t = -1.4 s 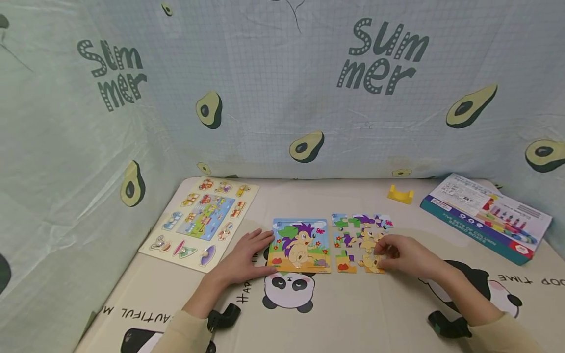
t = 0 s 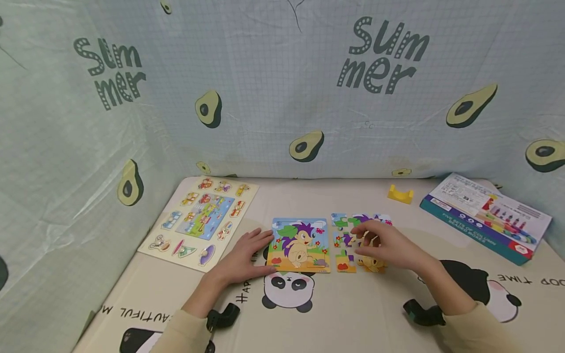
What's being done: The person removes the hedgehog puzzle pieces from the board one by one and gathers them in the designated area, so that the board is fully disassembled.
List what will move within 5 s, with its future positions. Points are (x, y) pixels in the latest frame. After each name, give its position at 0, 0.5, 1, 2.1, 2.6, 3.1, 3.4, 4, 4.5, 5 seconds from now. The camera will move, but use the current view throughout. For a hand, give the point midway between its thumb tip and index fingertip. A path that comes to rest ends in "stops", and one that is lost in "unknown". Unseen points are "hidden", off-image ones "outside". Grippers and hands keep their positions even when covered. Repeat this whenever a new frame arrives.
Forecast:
corner puzzle piece with grass and purple rock: (320, 263) (320, 263) (320, 263) (317, 260) (318, 258) (323, 256) (337, 256) (366, 255) (381, 256) (394, 261)
right hand: (350, 243) (328, 240) (315, 244) (309, 255) (312, 250) (319, 246) (333, 247) (360, 245) (374, 246) (388, 250)

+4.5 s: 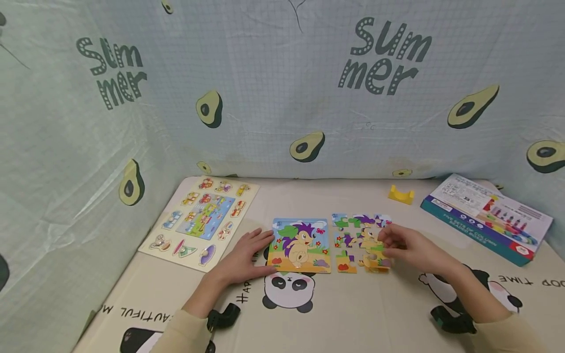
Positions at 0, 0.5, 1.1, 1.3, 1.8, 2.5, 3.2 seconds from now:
corner puzzle piece with grass and purple rock: (382, 257) (395, 261) (399, 264) stops
right hand: (375, 247) (389, 250) (391, 256) (388, 257) (388, 262) (390, 263) (391, 253)

